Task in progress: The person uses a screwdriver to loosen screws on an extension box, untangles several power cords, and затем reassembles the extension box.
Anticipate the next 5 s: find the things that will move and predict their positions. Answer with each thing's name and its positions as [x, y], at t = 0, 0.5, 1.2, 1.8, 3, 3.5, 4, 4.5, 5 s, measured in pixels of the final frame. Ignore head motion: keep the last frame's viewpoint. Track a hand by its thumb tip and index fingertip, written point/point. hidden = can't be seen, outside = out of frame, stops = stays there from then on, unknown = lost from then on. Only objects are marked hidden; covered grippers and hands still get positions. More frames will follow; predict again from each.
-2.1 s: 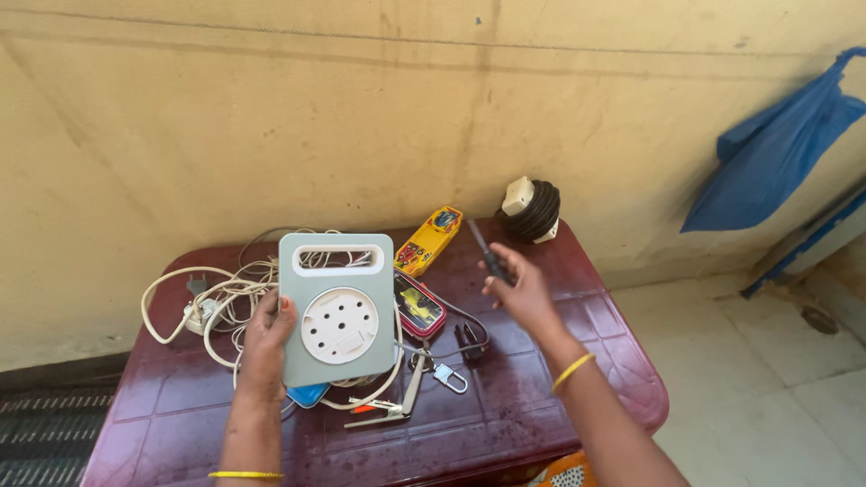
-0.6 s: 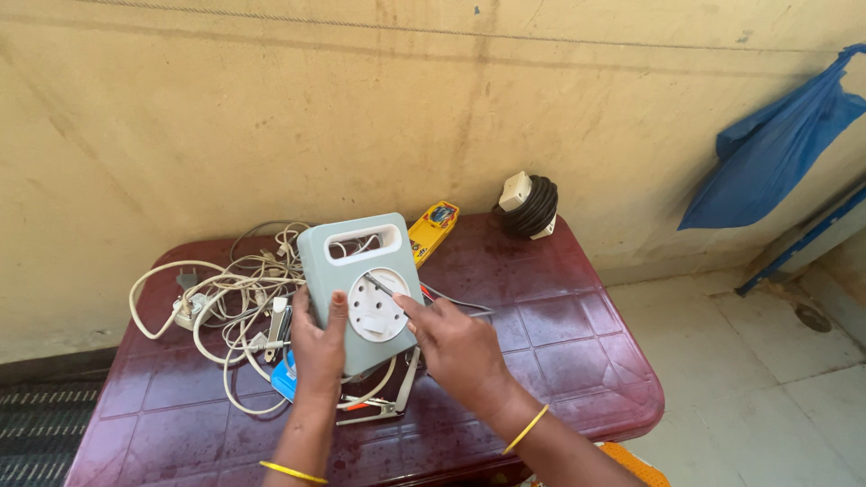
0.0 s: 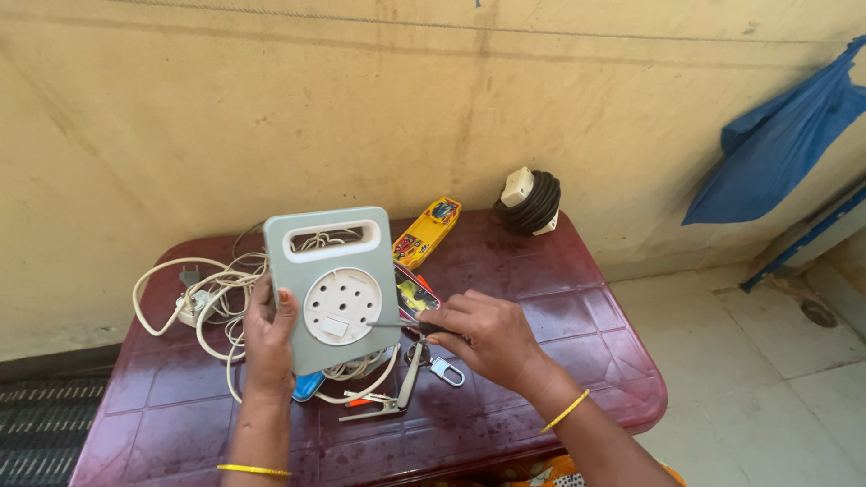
grey-green extension box: [333, 289] [340, 290] [344, 283] [313, 265] [325, 268] [315, 269] [340, 273] [363, 267] [307, 267]
black-handled screwdriver: [419, 326] [412, 338] [390, 334] [433, 295] [452, 287] [381, 339] [371, 333] [389, 318] [434, 285]
left hand: [285, 290]/[291, 267] [291, 289]/[299, 274] [302, 283]/[303, 270] [271, 292]/[281, 268] [300, 298]/[299, 273] [283, 294]/[287, 267] [317, 293]/[309, 272] [354, 292]/[335, 271] [268, 286]/[277, 262]
right hand: [429, 340]/[423, 316] [420, 353]/[415, 327] [393, 349]/[393, 327] [421, 304]/[427, 304] [435, 307]/[448, 282] [394, 364]/[376, 320] [393, 365]/[374, 330] [393, 343]/[385, 304] [434, 314]/[438, 266]

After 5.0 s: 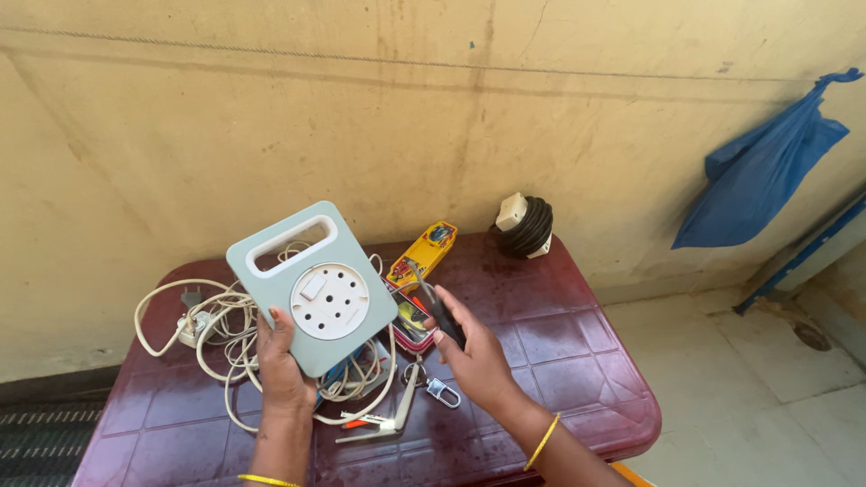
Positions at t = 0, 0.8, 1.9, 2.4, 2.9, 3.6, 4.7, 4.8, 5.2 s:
grey-green extension box: [313, 288] [220, 282] [92, 324] [84, 304] [108, 303] [87, 314] [100, 303] stops
black-handled screwdriver: [436, 306] [474, 290] [373, 262] [502, 152] [504, 207] [490, 284] [524, 292] [482, 315] [467, 316]
grey power cord: [469, 281] [469, 281] [267, 276] [355, 200] [434, 266] [437, 271] [462, 264] [454, 269] [451, 276]
white cable: hidden hidden hidden [428, 265] [477, 315] [431, 284] [462, 297] [510, 291] [510, 291]
left hand: [275, 306]/[283, 283] [170, 330]/[198, 278] [38, 390]/[76, 322] [27, 371]/[75, 302] [56, 365]/[97, 302] [41, 373]/[73, 306] [50, 365]/[80, 300] [51, 367]/[83, 300] [40, 367]/[77, 297]
right hand: [435, 335]/[439, 288] [458, 298]/[470, 293] [366, 283]/[362, 280] [483, 179]/[492, 164] [496, 235]/[495, 220] [481, 292]/[486, 274] [511, 290]/[519, 270] [460, 310]/[461, 289] [451, 320]/[454, 310]

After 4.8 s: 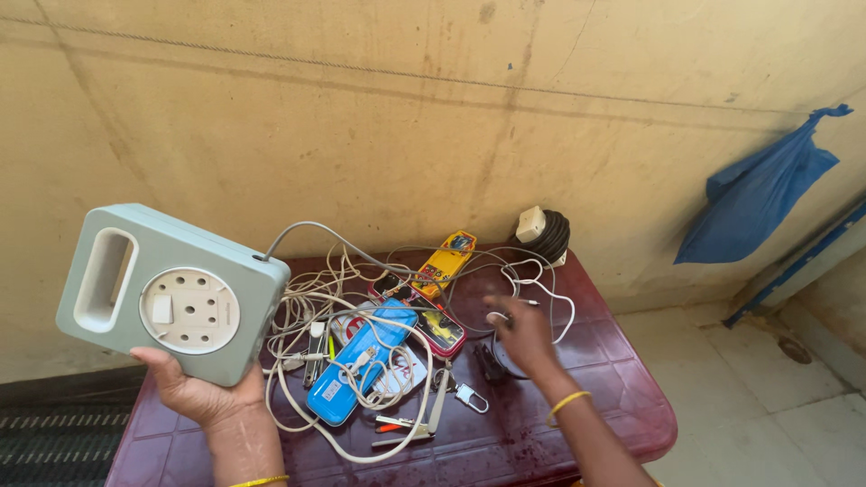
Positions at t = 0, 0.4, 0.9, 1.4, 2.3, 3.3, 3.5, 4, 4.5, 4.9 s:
grey-green extension box: [173, 294] [169, 295] [249, 293] [283, 304] [294, 311] [322, 291] [338, 289] [367, 296] [385, 299] [395, 302]
black-handled screwdriver: [507, 321] [491, 322] [557, 294] [518, 315] [510, 297] [515, 312] [471, 305] [424, 353] [426, 347] [430, 342]
grey power cord: [480, 277] [476, 284] [509, 292] [521, 293] [501, 293] [568, 299] stops
left hand: [133, 353]/[150, 293] [125, 353]/[146, 290] [211, 319]/[215, 287] [241, 323]/[245, 288] [252, 325]/[256, 292] [287, 303]/[290, 280] [306, 301]/[306, 281] [337, 306]/[331, 284] [356, 310]/[352, 293] [369, 313]/[363, 293]
right hand: [486, 316]/[488, 296] [475, 326]/[478, 317] [551, 309]/[555, 309] [494, 321]/[493, 301] [504, 305]/[511, 302] [516, 298]/[514, 282] [469, 327]/[474, 287] [436, 377]/[426, 341] [442, 376]/[426, 344] [445, 374]/[427, 340]

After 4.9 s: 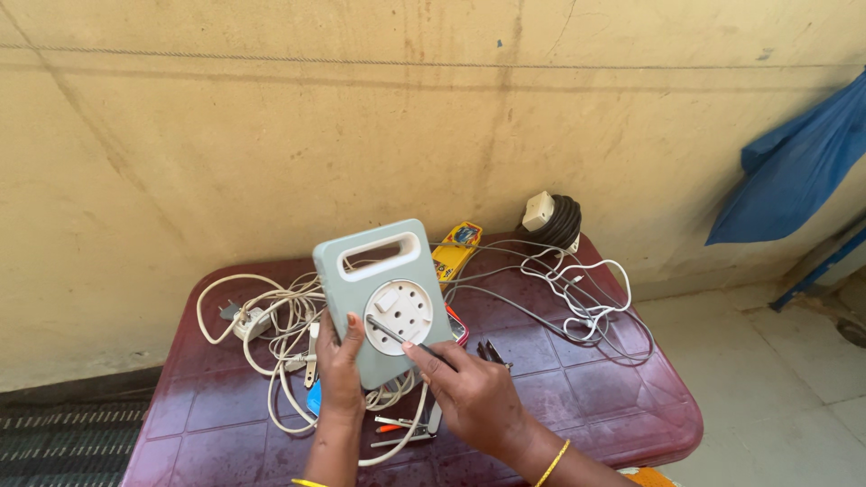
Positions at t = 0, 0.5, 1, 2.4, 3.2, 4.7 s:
grey-green extension box: [383, 302] [390, 295] [357, 296] [390, 300] [366, 298] [334, 290]
black-handled screwdriver: [411, 345] [419, 333] [442, 322] [435, 353] [448, 353] [529, 285]
left hand: [353, 315]/[352, 293] [373, 310]/[365, 293] [321, 314]/[324, 287] [356, 315]/[358, 286] [331, 310]/[337, 295] [292, 314]/[309, 290]
right hand: [429, 378]/[406, 344] [440, 366]/[416, 327] [463, 343]/[450, 306] [459, 370]/[440, 344] [462, 368]/[449, 335] [521, 298]/[525, 285]

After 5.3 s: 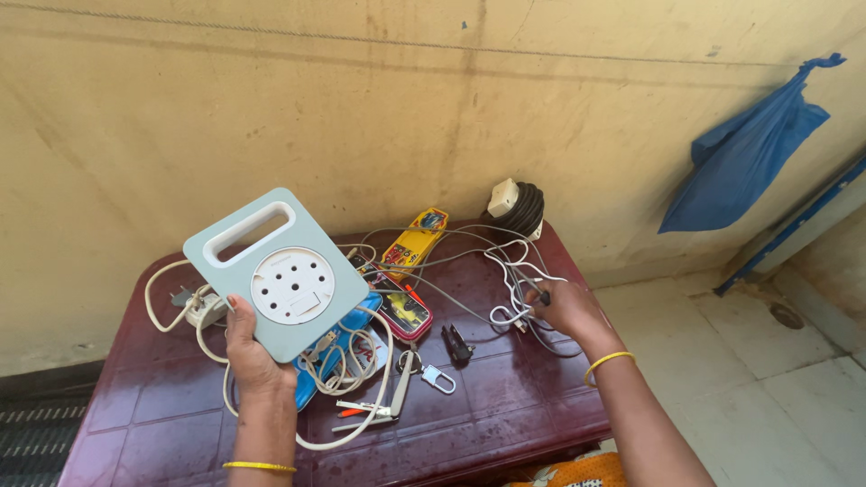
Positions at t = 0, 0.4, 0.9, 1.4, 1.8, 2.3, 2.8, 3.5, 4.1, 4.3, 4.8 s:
grey-green extension box: [277, 275] [277, 276] [195, 282] [186, 280] [189, 282] [179, 289] [157, 292] [160, 290] [176, 299] [176, 300] [162, 290]
black-handled screwdriver: [539, 291] [574, 270] [633, 275] [554, 279] [513, 295] [496, 290] [605, 248] [521, 295] [519, 35] [362, 67] [410, 244]
white cable: [518, 283] [532, 274] [565, 263] [500, 268] [475, 274] [457, 277] [537, 239] [532, 327] [416, 146] [278, 155] [318, 306]
left hand: [232, 297]/[249, 274] [229, 298]/[249, 274] [149, 315]/[169, 278] [140, 316]/[159, 279] [143, 317]/[164, 279] [132, 328]/[153, 289] [108, 333]/[134, 288] [112, 332]/[138, 284] [94, 355]/[155, 284] [94, 356]/[154, 288] [79, 346]/[141, 282]
right hand: [533, 310]/[535, 302] [541, 274]/[546, 272] [633, 244]/[632, 245] [531, 268]/[533, 272] [511, 260]/[494, 264] [488, 298]/[494, 289] [583, 225]/[589, 222] [506, 309]/[520, 308] [467, 29]/[482, 40] [324, 78]/[334, 84] [412, 264]/[426, 257]

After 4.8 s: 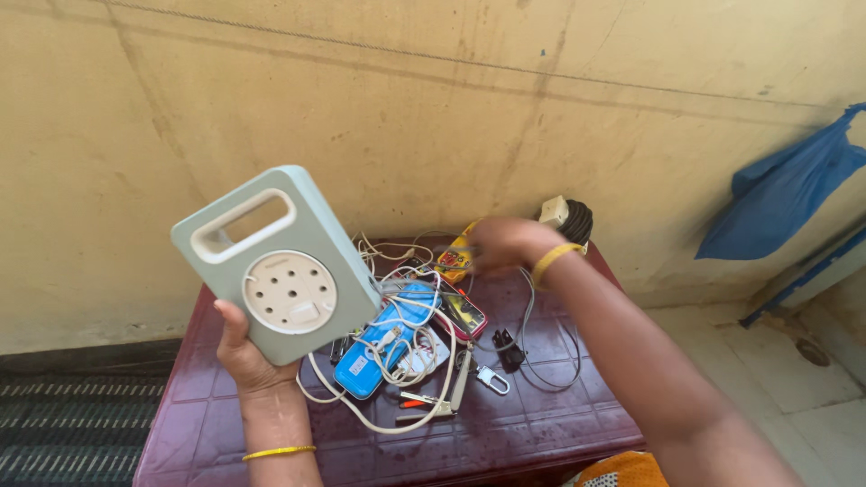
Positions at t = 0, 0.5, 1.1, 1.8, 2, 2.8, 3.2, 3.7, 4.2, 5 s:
grey-green extension box: [277, 266] [262, 260] [308, 266] [311, 262] [305, 262] [345, 256] [354, 261] [399, 273] [418, 285] [440, 292]
black-handled screwdriver: [474, 250] [553, 346] [627, 280] [530, 336] [527, 329] [557, 364] [547, 339] [499, 308] [469, 321] [481, 295]
grey power cord: [533, 311] [539, 302] [552, 266] [555, 291] [555, 293] [571, 293] stops
black plug: [509, 350] [509, 350] [509, 350] [509, 350] [509, 350] [510, 348] [498, 284] stops
left hand: [218, 306]/[256, 258] [222, 301]/[240, 256] [257, 297]/[285, 256] [260, 291]/[286, 254] [256, 291]/[280, 253] [306, 274]/[315, 247] [317, 278]/[325, 249] [367, 278]/[368, 260] [387, 290]/[388, 272] [426, 296]/[415, 283]
right hand: [475, 269]/[487, 264] [543, 374]/[554, 366] [601, 278]/[608, 278] [514, 349]/[507, 326] [524, 326]/[522, 324] [567, 380]/[550, 363] [555, 354]/[545, 339] [506, 326]/[493, 300] [477, 339]/[470, 311] [495, 319]/[484, 291]

